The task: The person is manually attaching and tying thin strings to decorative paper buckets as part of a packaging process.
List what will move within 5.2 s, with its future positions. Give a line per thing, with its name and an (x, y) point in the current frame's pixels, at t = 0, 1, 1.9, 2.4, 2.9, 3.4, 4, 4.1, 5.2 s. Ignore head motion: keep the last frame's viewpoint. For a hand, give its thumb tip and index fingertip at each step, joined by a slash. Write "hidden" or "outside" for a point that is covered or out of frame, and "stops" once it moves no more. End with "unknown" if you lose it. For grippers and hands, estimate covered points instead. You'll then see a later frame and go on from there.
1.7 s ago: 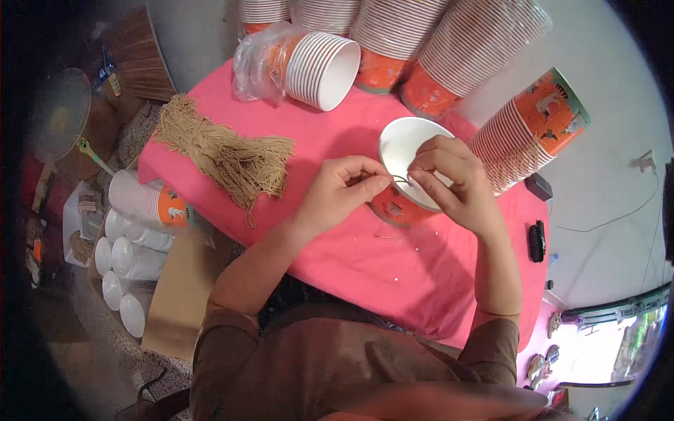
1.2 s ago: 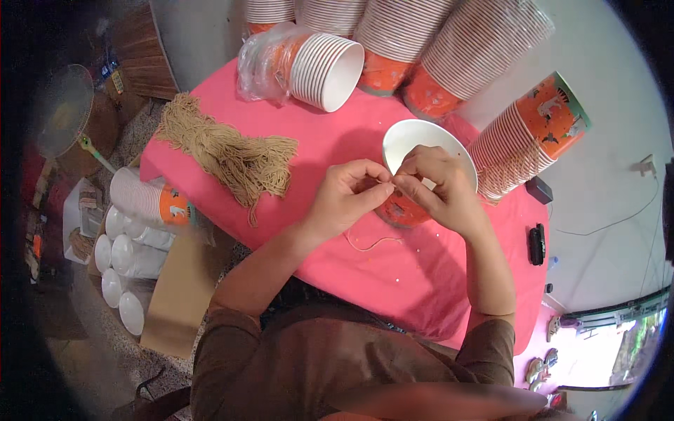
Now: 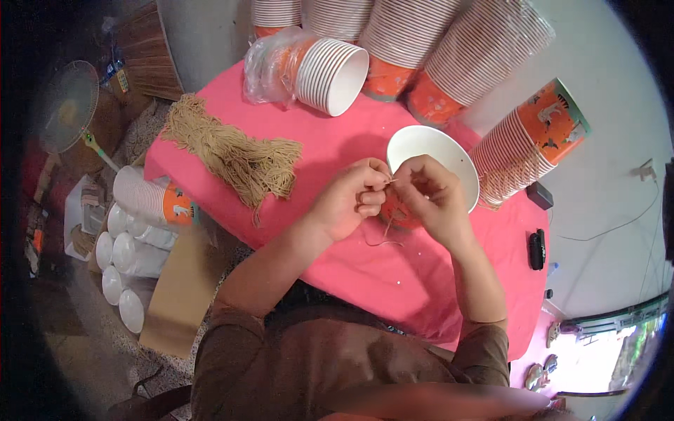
thin tan string: (391, 210) (403, 190) (394, 211) (386, 224) (389, 223) (371, 235) (365, 241) (364, 242) (451, 165)
left hand: (379, 175)/(381, 173) (389, 177)/(392, 176) (385, 207)/(392, 215) (382, 225)/(388, 223) (389, 210)/(390, 213) (400, 191)/(396, 197) (398, 192)/(396, 198) (398, 191)/(396, 198) (386, 155)/(386, 140)
right hand: (397, 185)/(402, 176) (423, 168)/(422, 166) (403, 229)/(403, 213) (395, 244)/(397, 229) (388, 248)/(392, 240) (358, 282)/(365, 280) (351, 286)/(357, 283) (350, 286)/(356, 284) (518, 199)/(511, 182)

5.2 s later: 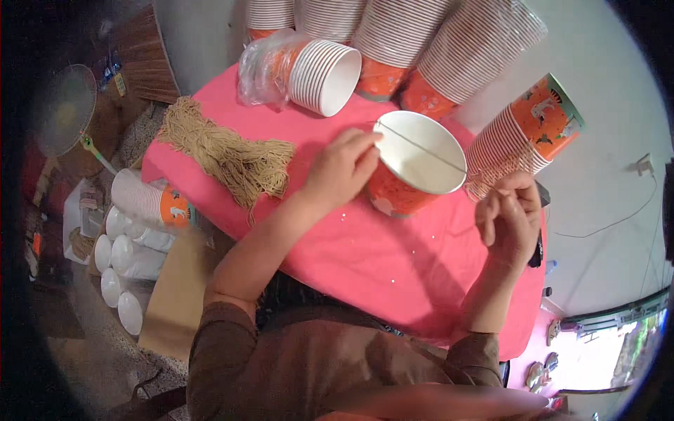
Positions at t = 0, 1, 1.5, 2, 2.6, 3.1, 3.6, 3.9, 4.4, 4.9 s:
orange paper bucket: (415, 163) (419, 161) (419, 161) (419, 161) (423, 156) (437, 167) (439, 174) (443, 178) (447, 181) (440, 173)
thin tan string: (441, 160) (448, 158) (441, 156) (410, 207) (427, 193) (416, 160) (419, 170) (425, 174) (426, 175) (414, 172)
left hand: (378, 152)/(378, 139) (403, 220)/(412, 223) (385, 218)/(384, 223) (408, 220)/(402, 221) (418, 203)/(422, 192) (383, 209)/(394, 201) (373, 216)/(387, 207) (375, 213)/(390, 205) (378, 214)/(392, 207) (378, 203)/(390, 194)
right hand: (509, 193)/(502, 176) (488, 161)/(482, 149) (464, 157)/(464, 144) (421, 223)/(416, 209) (451, 195)/(450, 194) (439, 201)/(437, 196) (429, 225)/(433, 221) (427, 228)/(432, 224) (431, 234)/(437, 231) (428, 238)/(423, 229)

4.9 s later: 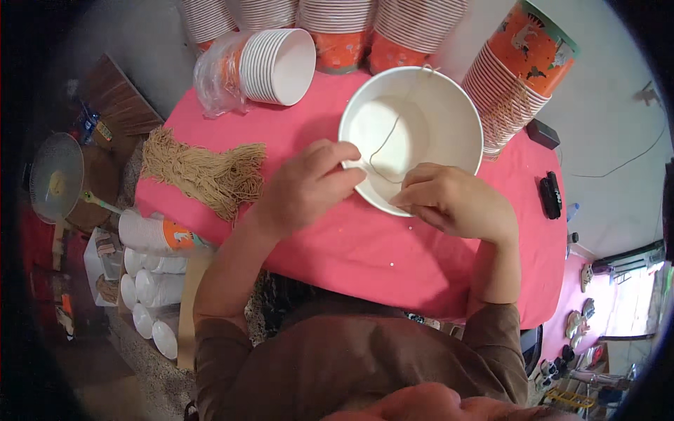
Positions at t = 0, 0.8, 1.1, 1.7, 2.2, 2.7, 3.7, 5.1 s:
orange paper bucket: (410, 140) (390, 140) (376, 148) stops
thin tan string: (383, 144) (389, 132) (383, 159) (360, 136) (361, 149) (365, 146) (354, 153) (356, 146)
left hand: (347, 190)/(356, 178) (369, 181)/(365, 175) (300, 143)/(303, 146) (353, 153)/(362, 154) (343, 147)/(356, 144) (349, 156)/(357, 148) (349, 156)/(345, 155) (346, 153)/(355, 152)
right hand: (416, 216)/(407, 207) (380, 182)/(381, 169) (426, 158)/(423, 148) (370, 133)/(361, 119) (379, 152)/(374, 143) (377, 142)/(383, 133) (355, 149)/(368, 158) (365, 139)/(365, 139)

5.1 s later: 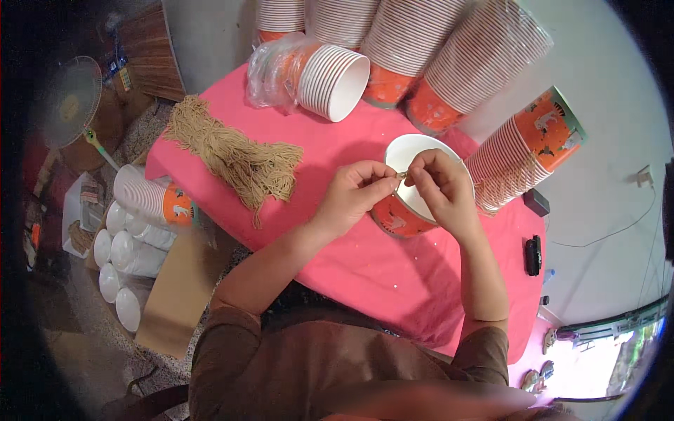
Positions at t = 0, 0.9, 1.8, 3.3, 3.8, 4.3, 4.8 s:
orange paper bucket: (417, 185) (417, 185) (417, 185) (410, 193) (428, 195) (428, 196) (436, 200)
thin tan string: (402, 176) (408, 177) (402, 201) (410, 240) (401, 232) (399, 234) (440, 241)
left hand: (392, 179)/(398, 181) (392, 181)/(396, 176) (375, 216)/(379, 216) (365, 185)/(364, 193) (397, 213)/(400, 220) (397, 221)/(386, 235) (400, 218)/(392, 230)
right hand: (413, 172)/(413, 173) (422, 174)/(423, 173) (415, 211)/(419, 202) (424, 253)/(422, 250) (409, 259)/(407, 246) (401, 267)/(399, 249) (390, 273)/(385, 255)

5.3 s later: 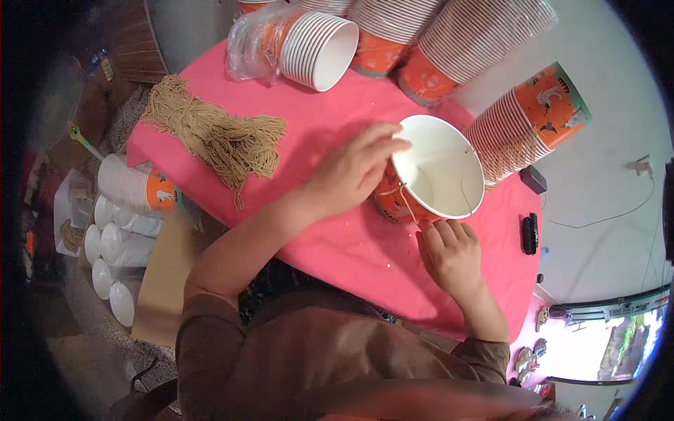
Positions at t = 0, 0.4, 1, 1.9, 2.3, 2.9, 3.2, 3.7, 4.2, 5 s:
orange paper bucket: (432, 172) (431, 157) (550, 129) (568, 98) (560, 102) (557, 105) stops
thin tan string: (413, 216) (426, 195) (486, 166) (573, 122) (563, 128) (559, 129) (560, 131) (528, 139) stops
left hand: (384, 163)/(402, 150) (377, 154)/(386, 145) (357, 141)/(364, 126) (354, 163)/(357, 159) (354, 167)/(357, 163) (352, 167)/(356, 165) (354, 167)/(357, 164) (352, 168)/(356, 164) (358, 172)/(361, 166) (292, 95)/(280, 80)
right hand: (428, 244)/(428, 229) (445, 231)/(450, 207) (604, 154)/(604, 134) (610, 97)/(601, 106) (600, 102)/(590, 112) (597, 104)/(589, 114) (596, 105)/(588, 114) (596, 111)/(579, 122) (494, 192)/(501, 184) (299, 97)/(306, 97)

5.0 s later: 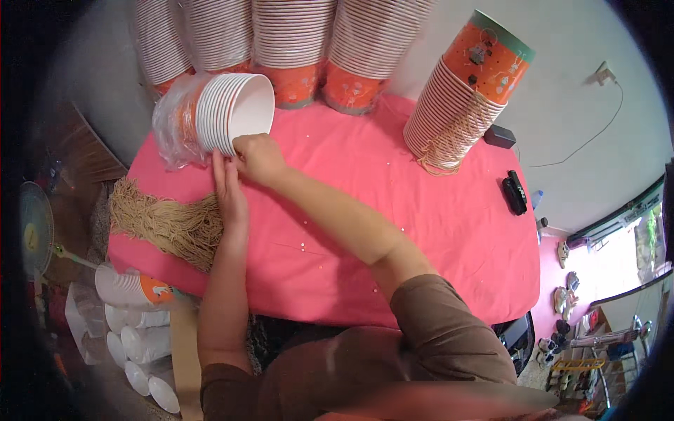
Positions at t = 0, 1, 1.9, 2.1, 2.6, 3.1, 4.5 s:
orange paper bucket: (250, 114) (351, 182) (355, 180) stops
thin tan string: hidden hidden (220, 212) (279, 267) (256, 251) (258, 247) (301, 220)
left hand: (228, 162)/(214, 150) (221, 209)/(217, 206) (272, 210)/(270, 203) (366, 294)/(363, 291) (329, 219)/(311, 208) (332, 212)/(316, 204) (257, 227)/(261, 222)
right hand: (236, 160)/(243, 157) (367, 233)/(351, 209) (384, 230)/(373, 217) (398, 221)/(388, 211) (363, 206)/(354, 194) (350, 202)/(342, 201) (374, 196)/(377, 194)

